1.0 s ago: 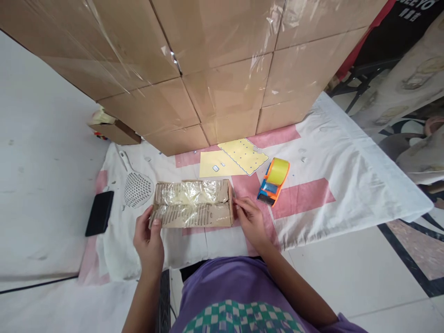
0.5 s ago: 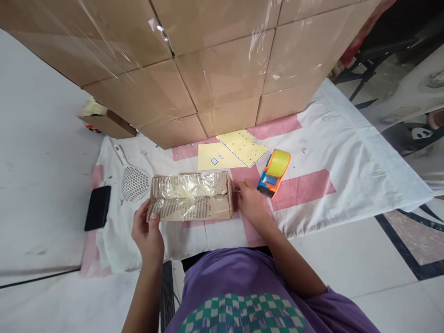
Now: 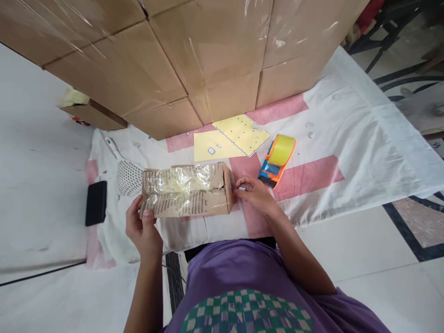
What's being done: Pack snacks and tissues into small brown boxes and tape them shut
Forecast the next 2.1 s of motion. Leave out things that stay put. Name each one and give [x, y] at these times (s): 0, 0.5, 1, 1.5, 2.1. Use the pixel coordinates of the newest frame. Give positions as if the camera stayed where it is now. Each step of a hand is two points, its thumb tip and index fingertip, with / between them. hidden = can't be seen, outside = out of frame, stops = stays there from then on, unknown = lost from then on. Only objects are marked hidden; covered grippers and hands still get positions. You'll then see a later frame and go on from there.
small white label sticker: [242, 188] [245, 189] [248, 197] [252, 206] [232, 184]
right hand: [236, 192]/[237, 189] [243, 190]/[240, 187] [249, 193]/[241, 193] [258, 202]/[255, 206] [232, 182]/[237, 189]

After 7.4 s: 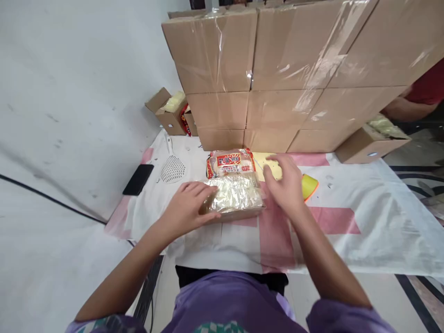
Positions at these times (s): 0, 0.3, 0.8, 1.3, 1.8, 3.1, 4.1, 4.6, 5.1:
small brown box with yellowish taped flaps: [234, 196] [226, 200] [229, 208] [224, 199] [220, 212] [224, 192] stops
clear and red rice cracker bag: [231, 164] [229, 165] [230, 158] [261, 91] [212, 178] hidden hidden hidden hidden
orange and blue tape dispenser with yellow roll: [307, 189] [307, 189] [307, 189] [307, 189] [307, 189] [307, 189] [291, 221] [300, 221] [303, 205]
left hand: [215, 208]/[213, 189] [213, 219]/[221, 211] [220, 236]/[223, 207] [204, 193]/[211, 176] [193, 180]/[195, 166] [202, 192]/[199, 176] [290, 250]/[288, 251] [279, 254]/[277, 271] [212, 222]/[215, 225]
right hand: [263, 171]/[261, 164] [238, 166]/[233, 150] [237, 160]/[240, 154] [267, 126]/[280, 111] [235, 182]/[225, 181] [257, 193]/[247, 179] [306, 232]/[288, 240] [335, 213]/[315, 224] [312, 192]/[299, 198]

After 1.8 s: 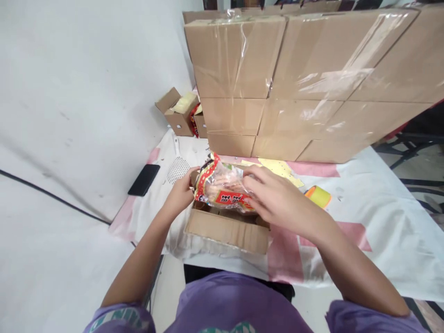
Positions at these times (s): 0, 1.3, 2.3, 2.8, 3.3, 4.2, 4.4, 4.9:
small brown box with yellowish taped flaps: [228, 220] [235, 201] [234, 197] [234, 197] [234, 197] [234, 197] [235, 197] [236, 193]
orange and blue tape dispenser with yellow roll: [316, 199] [316, 199] [304, 236] [313, 237] [314, 218] [298, 212] stops
strip of clear tape: hidden hidden hidden hidden [221, 243] [243, 208] [235, 190] hidden
left hand: [203, 186]/[204, 172] [213, 200]/[211, 184] [308, 271]/[303, 271] [291, 271]/[288, 288] [223, 233]/[224, 234] [210, 223]/[211, 212] [230, 219]/[237, 209] [238, 212]/[246, 206]
right hand: [252, 194]/[241, 193] [271, 205]/[261, 190] [324, 252]/[301, 256] [354, 233]/[331, 242] [327, 207]/[310, 211] [267, 189]/[267, 200] [240, 185]/[243, 191] [278, 159]/[282, 159]

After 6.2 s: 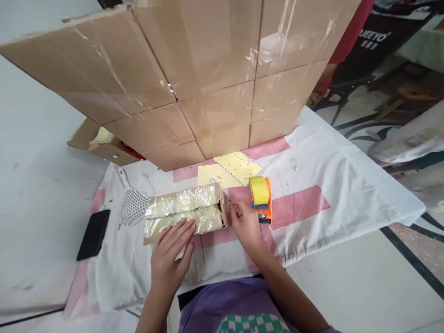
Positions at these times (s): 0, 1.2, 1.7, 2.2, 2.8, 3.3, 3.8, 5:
small brown box with yellowish taped flaps: [186, 214] [189, 213] [189, 214] [187, 213] [184, 213] [181, 219] [182, 196] [316, 118]
left hand: [189, 237]/[196, 227] [190, 238]/[197, 229] [190, 238]/[198, 229] [192, 238]/[197, 229] [193, 236]/[197, 225] [160, 240]/[159, 233] [137, 205]/[144, 201] [149, 234]/[150, 225]
right hand: [233, 208]/[227, 204] [234, 214]/[224, 201] [229, 205]/[224, 206] [227, 208]/[221, 203] [224, 206]/[219, 199] [227, 212]/[238, 185] [216, 227]/[241, 172] [319, 128]/[357, 100]

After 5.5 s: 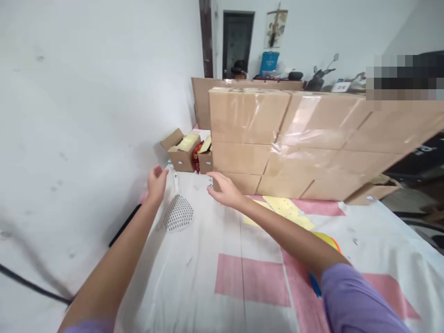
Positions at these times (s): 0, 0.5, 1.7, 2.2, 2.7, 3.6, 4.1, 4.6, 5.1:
small brown box with yellowish taped flaps: [182, 151] [182, 150] [186, 186] [265, 260] [269, 255] [252, 273] [245, 283] [252, 280] [257, 285]
green and white tissue pack: hidden hidden hidden hidden hidden hidden [294, 208] [317, 261] [238, 267]
right hand: [209, 188]/[205, 175] [185, 159]/[194, 147] [182, 226]/[187, 203] [229, 318]/[231, 304] outside/[253, 315] [250, 208]/[246, 203] [303, 229]/[296, 215] [304, 287]/[306, 232] [253, 267]/[244, 257]

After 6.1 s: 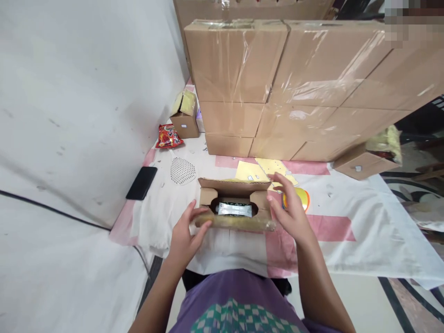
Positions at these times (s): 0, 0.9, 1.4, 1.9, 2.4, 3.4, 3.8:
small brown box with yellowish taped flaps: [234, 206] [232, 194] stops
orange and blue tape dispenser with yellow roll: [299, 200] [291, 214] [297, 228] [309, 214] [324, 227] [310, 216] [307, 237]
strip of clear tape: hidden hidden hidden hidden hidden [270, 265] [267, 274]
left hand: [208, 222]/[194, 198] [237, 213]/[240, 194] [291, 248]/[293, 248] [287, 256]/[286, 265] [265, 245]/[258, 235] [279, 252]/[266, 259] [272, 261]/[258, 269]
right hand: [272, 196]/[276, 175] [294, 211]/[289, 212] [314, 235]/[294, 239] [341, 211]/[319, 214] [359, 234]/[325, 230] [314, 210]/[299, 205] [321, 230]/[301, 227]

